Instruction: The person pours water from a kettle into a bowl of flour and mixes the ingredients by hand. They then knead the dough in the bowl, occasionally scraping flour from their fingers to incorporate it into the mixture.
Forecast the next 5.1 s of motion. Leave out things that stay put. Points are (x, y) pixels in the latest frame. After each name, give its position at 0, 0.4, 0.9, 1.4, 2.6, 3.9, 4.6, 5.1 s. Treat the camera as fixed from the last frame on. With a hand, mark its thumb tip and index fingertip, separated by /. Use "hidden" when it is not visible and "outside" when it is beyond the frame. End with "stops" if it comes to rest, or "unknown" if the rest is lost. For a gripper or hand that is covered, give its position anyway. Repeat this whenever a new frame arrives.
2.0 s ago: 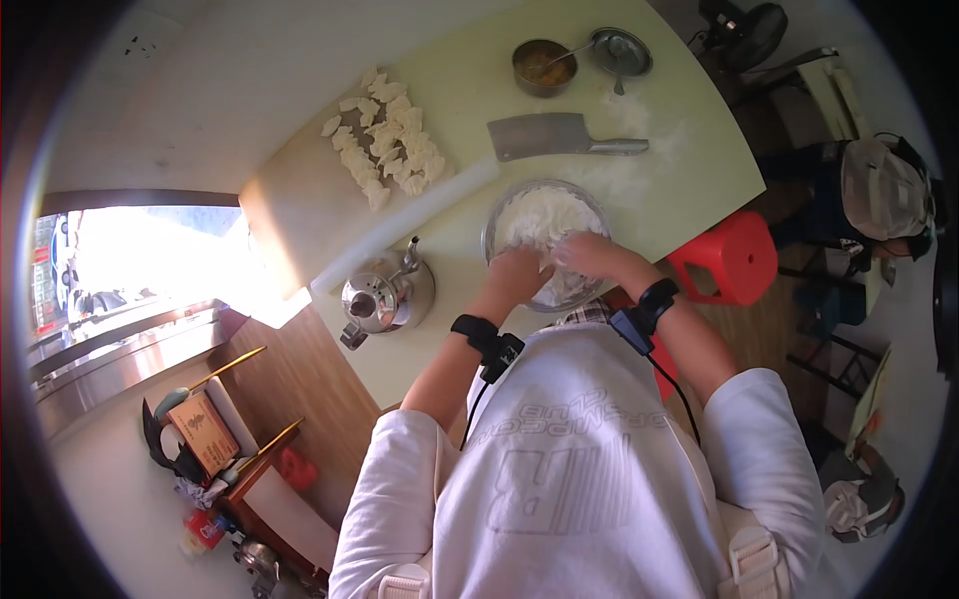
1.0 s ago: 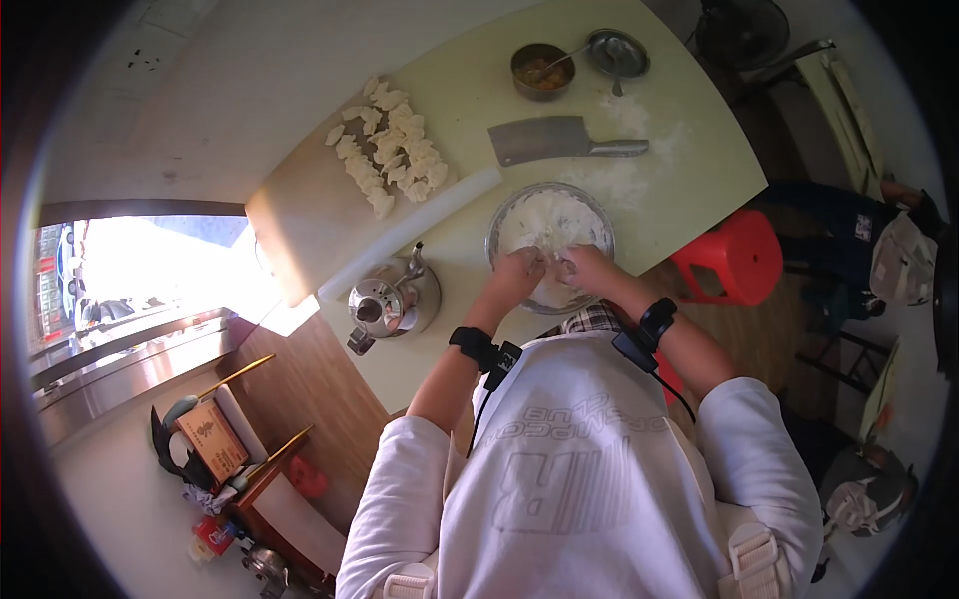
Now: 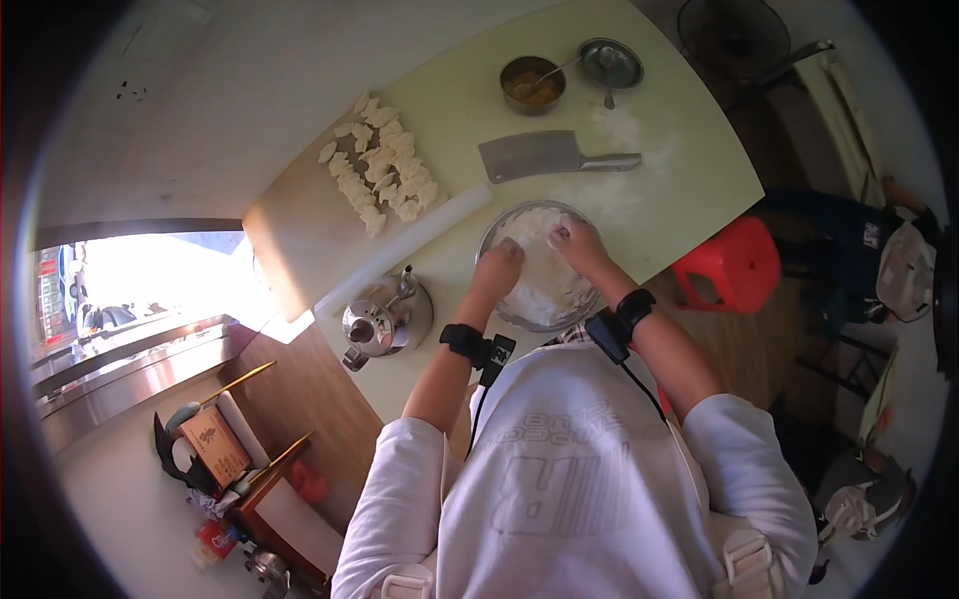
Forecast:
left hand: (522, 254)/(516, 254) (521, 310)/(518, 285) (528, 285)/(518, 253) (540, 299)/(532, 274) (516, 311)/(518, 290) (501, 256)/(496, 255) (542, 314)/(535, 307) (549, 306)/(537, 294)
right hand: (547, 244)/(552, 234) (519, 263)/(519, 239) (538, 280)/(537, 271) (529, 268)/(538, 272) (513, 271)/(508, 250) (551, 238)/(555, 233) (525, 274)/(532, 268) (523, 272)/(524, 266)

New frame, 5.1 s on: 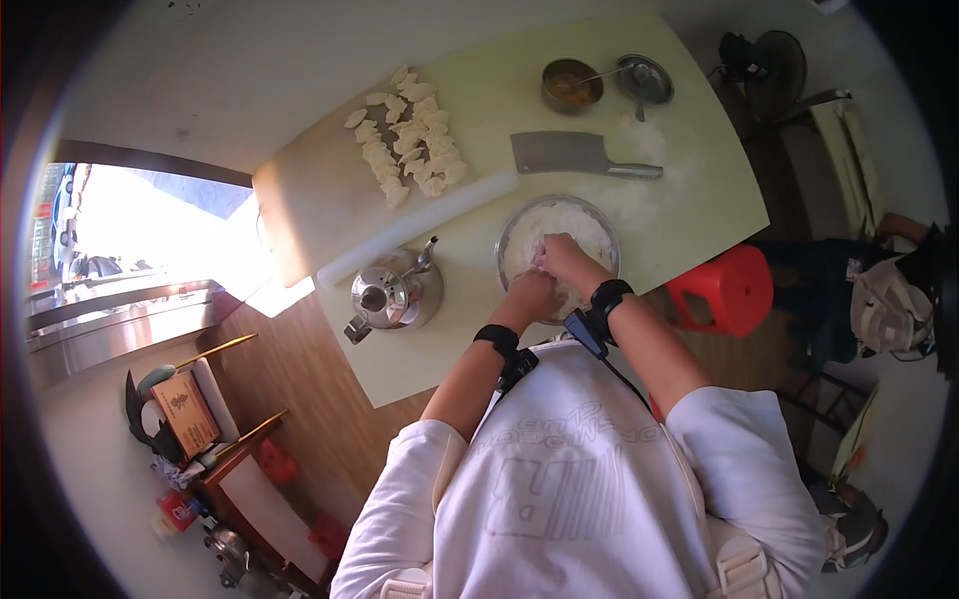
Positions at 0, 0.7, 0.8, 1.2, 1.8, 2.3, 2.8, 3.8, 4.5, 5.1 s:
left hand: (561, 299)/(549, 287) (557, 307)/(550, 272) (561, 310)/(554, 273) (571, 271)/(562, 259) (589, 277)/(577, 258) (550, 242)/(550, 247) (552, 250)/(561, 250) (539, 245)/(565, 248) (517, 246)/(557, 251) (501, 249)/(559, 260)
right hand: (538, 263)/(540, 258) (557, 246)/(548, 247) (567, 239)/(554, 241) (612, 215)/(578, 225) (617, 213)/(570, 218) (624, 210)/(576, 218) (629, 221)/(573, 233) (561, 255)/(559, 252) (559, 252)/(560, 241) (538, 285)/(536, 271)

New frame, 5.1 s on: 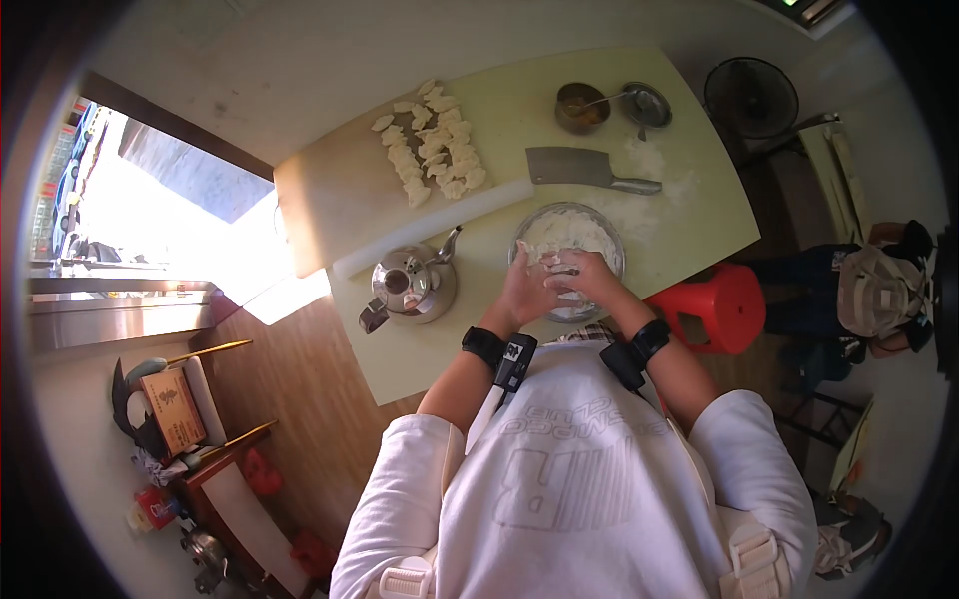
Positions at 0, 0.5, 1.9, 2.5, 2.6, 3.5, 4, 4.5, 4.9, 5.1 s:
left hand: (520, 242)/(571, 254) (519, 235)/(568, 239) (510, 224)/(555, 216) (550, 240)/(555, 218) (559, 252)/(559, 221) (575, 284)/(574, 260) (579, 294)/(580, 256) (572, 264)/(556, 212) (596, 290)/(579, 234) (591, 285)/(578, 230)
right hand: (553, 274)/(550, 263) (565, 254)/(567, 248) (576, 248)/(572, 253) (577, 244)/(573, 240) (574, 247)/(574, 245) (572, 241)/(577, 252) (585, 233)/(578, 239) (564, 247)/(560, 268) (569, 260)/(564, 279) (569, 262)/(563, 278)

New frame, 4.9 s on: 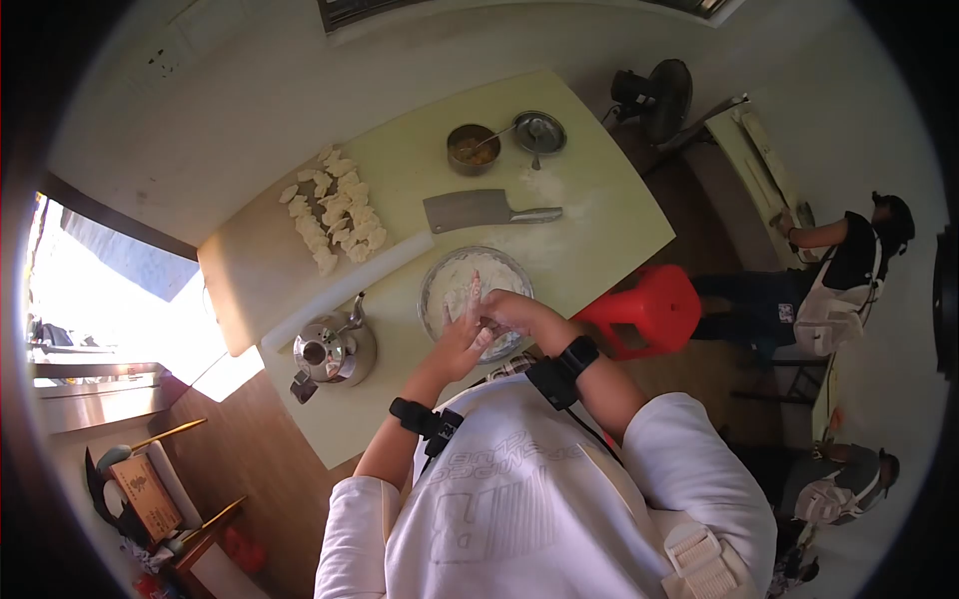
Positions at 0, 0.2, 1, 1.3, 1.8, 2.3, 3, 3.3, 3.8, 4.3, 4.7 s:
left hand: (493, 334)/(472, 281) (487, 330)/(471, 277) (399, 292)/(449, 282) (390, 296)/(449, 284) (400, 298)/(451, 289) (430, 318)/(436, 318) (471, 321)/(465, 313) (476, 323)/(472, 311) (475, 322)/(474, 301) (473, 321)/(462, 318) (475, 329)/(475, 319)
right hand: (471, 306)/(470, 324) (472, 308)/(470, 323) (474, 289)/(477, 291) (470, 297)/(473, 293) (485, 272)/(486, 286) (480, 283)/(489, 288) (483, 298)/(496, 299) (488, 306)/(499, 300) (492, 309)/(497, 306) (490, 306)/(497, 303) (492, 307)/(492, 299)

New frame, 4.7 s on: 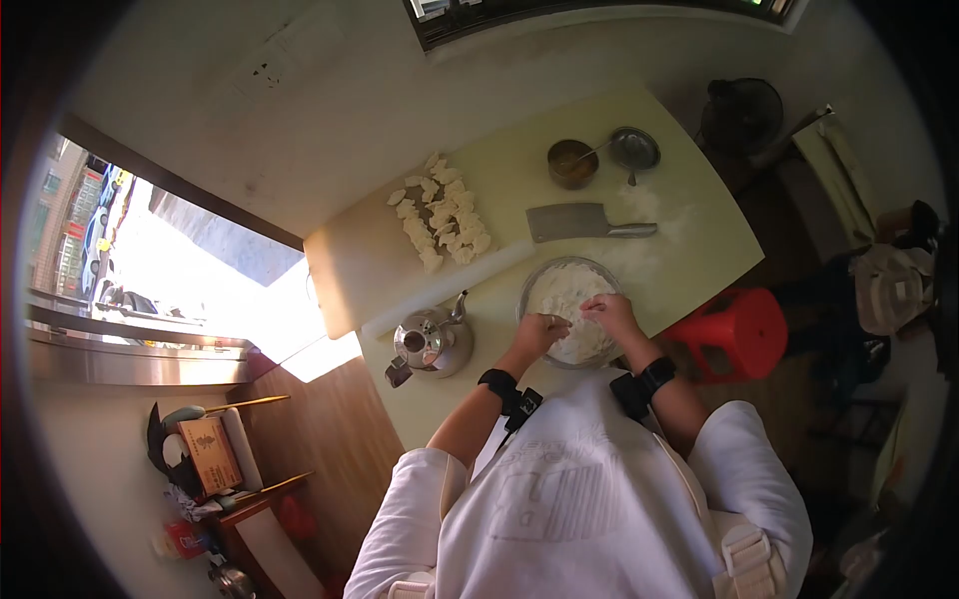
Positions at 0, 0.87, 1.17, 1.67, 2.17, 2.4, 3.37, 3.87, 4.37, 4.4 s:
left hand: (567, 334)/(568, 325) (583, 319)/(579, 315) (577, 297)/(581, 307) (561, 292)/(566, 302) (568, 322)/(567, 313) (557, 332)/(571, 324) (506, 287)/(558, 286) (498, 287)/(555, 283) (520, 295)/(570, 295) (522, 296)/(570, 297)
right hand: (585, 314)/(585, 307) (608, 276)/(587, 281) (602, 278)/(581, 278) (606, 280)/(583, 280) (623, 276)/(603, 281) (615, 277)/(601, 284) (565, 314)/(555, 317) (571, 335)/(569, 326) (570, 334)/(571, 337) (571, 335)/(573, 339)

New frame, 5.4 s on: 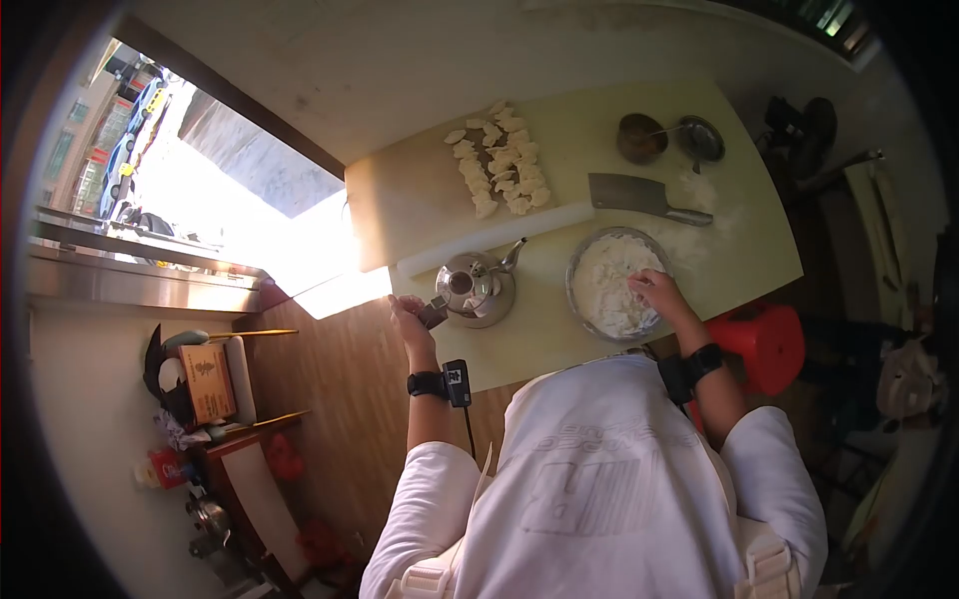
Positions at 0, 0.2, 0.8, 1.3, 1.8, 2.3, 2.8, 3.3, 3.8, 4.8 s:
stainless steel kettle: (474, 289) (474, 289) (482, 302) (501, 289) (507, 285) (493, 290) (468, 296) (451, 294) stops
left hand: (387, 297)/(412, 305) (385, 299)/(413, 313) (395, 281)/(413, 305) (420, 254)/(436, 279) (433, 241)/(448, 273) (407, 262)/(424, 288) (372, 314)/(399, 328) (359, 323)/(387, 331) (366, 328)/(390, 328) (580, 297)/(579, 321)
right hand: (630, 285)/(630, 283) (635, 285)/(635, 289) (640, 281)/(636, 287) (662, 275)/(653, 283) (663, 274)/(652, 286) (659, 274)/(650, 287) (664, 274)/(656, 284) (622, 304)/(635, 258) (626, 330)/(629, 264) (615, 310)/(627, 285)

